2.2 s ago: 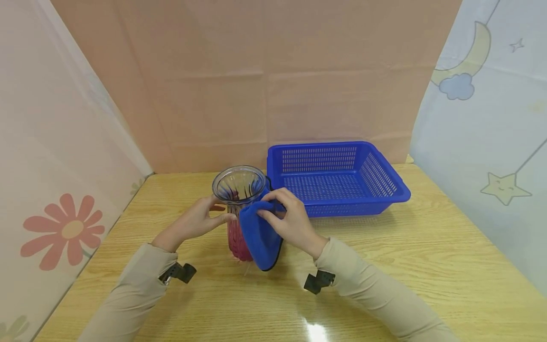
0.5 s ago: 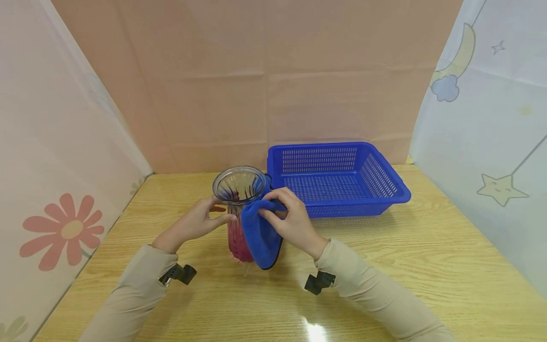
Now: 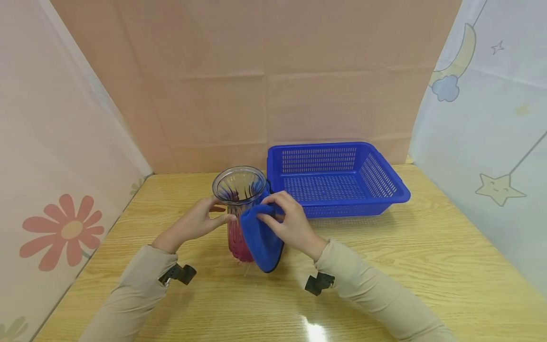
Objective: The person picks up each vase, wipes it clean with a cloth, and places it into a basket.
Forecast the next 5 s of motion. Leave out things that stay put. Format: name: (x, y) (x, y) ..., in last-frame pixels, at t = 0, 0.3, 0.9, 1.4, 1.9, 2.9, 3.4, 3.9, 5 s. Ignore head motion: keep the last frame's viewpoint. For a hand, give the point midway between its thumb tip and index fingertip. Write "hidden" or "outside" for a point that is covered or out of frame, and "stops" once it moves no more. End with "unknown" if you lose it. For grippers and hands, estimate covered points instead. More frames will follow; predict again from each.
blue cloth: (262, 236) (264, 239) (267, 244) (266, 244) (261, 233) (264, 218) (264, 218) (263, 221) (261, 232)
right hand: (263, 214) (265, 219) (266, 226) (267, 225) (263, 211) (275, 197) (274, 198) (271, 201) (263, 210)

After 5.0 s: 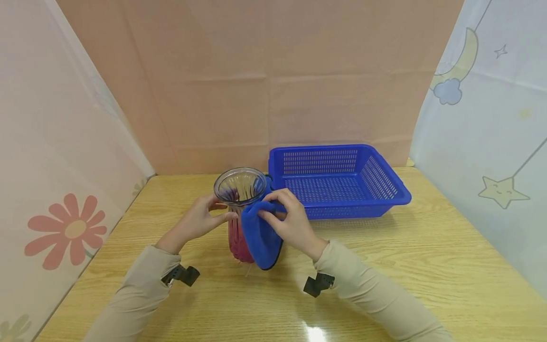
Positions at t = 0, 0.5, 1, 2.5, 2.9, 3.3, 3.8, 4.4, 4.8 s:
blue cloth: (262, 232) (263, 237) (266, 244) (261, 234) (261, 230) (262, 225) stops
right hand: (264, 211) (263, 217) (266, 226) (262, 212) (266, 208) (270, 204) stops

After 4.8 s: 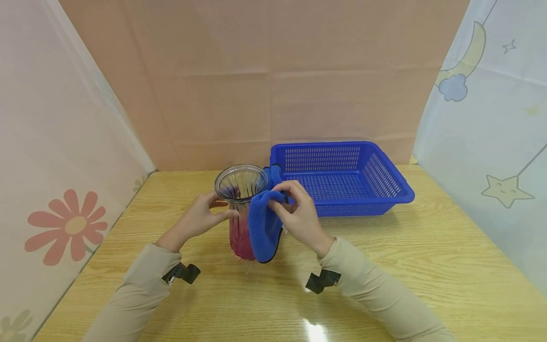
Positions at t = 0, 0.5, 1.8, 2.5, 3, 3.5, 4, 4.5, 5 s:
blue cloth: (264, 220) (263, 226) (266, 243) (261, 231) (265, 222) (266, 213) (263, 216) (262, 224) (261, 231)
right hand: (273, 200) (268, 205) (266, 225) (265, 208) (274, 201) (277, 192) (272, 197) (265, 205) (262, 211)

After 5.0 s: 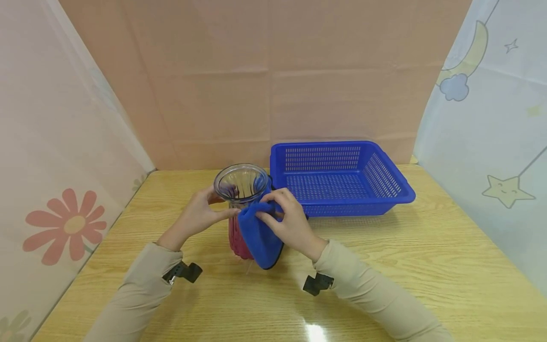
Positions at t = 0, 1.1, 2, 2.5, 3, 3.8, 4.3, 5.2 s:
blue cloth: (261, 232) (266, 242) (264, 237) (261, 231) (262, 225) (261, 227) (261, 232) (265, 243)
right hand: (262, 212) (267, 225) (265, 216) (264, 209) (270, 203) (265, 205) (262, 212) (266, 224)

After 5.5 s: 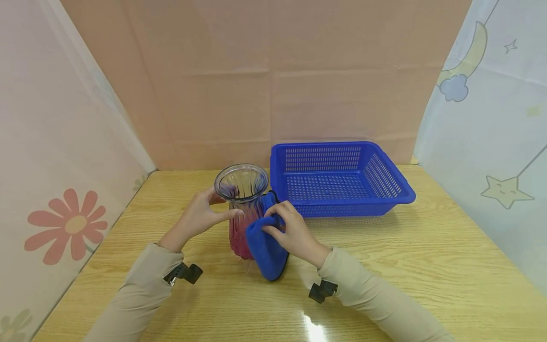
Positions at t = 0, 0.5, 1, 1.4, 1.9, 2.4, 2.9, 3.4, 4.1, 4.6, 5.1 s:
blue cloth: (268, 244) (266, 242) (262, 232) (262, 227) (267, 217) (266, 217) (264, 220) (263, 224) (262, 230) (263, 235) (265, 239)
right hand: (267, 227) (267, 223) (264, 210) (268, 205) (277, 197) (275, 197) (273, 200) (270, 203) (264, 210) (264, 213) (265, 219)

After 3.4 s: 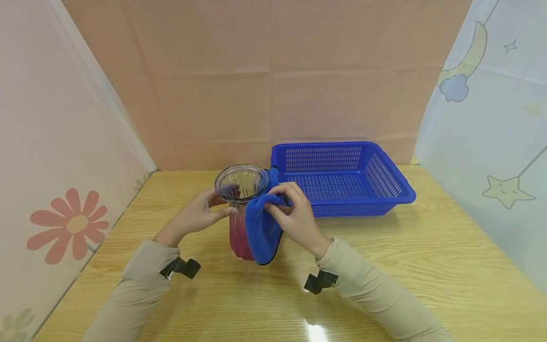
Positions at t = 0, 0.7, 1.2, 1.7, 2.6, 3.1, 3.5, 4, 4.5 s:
blue cloth: (262, 223) (262, 229) (262, 234) (265, 238) (269, 244) (265, 240) (262, 235) (262, 229) (264, 222)
right hand: (270, 202) (264, 209) (264, 212) (265, 218) (268, 225) (267, 219) (264, 213) (267, 206) (271, 202)

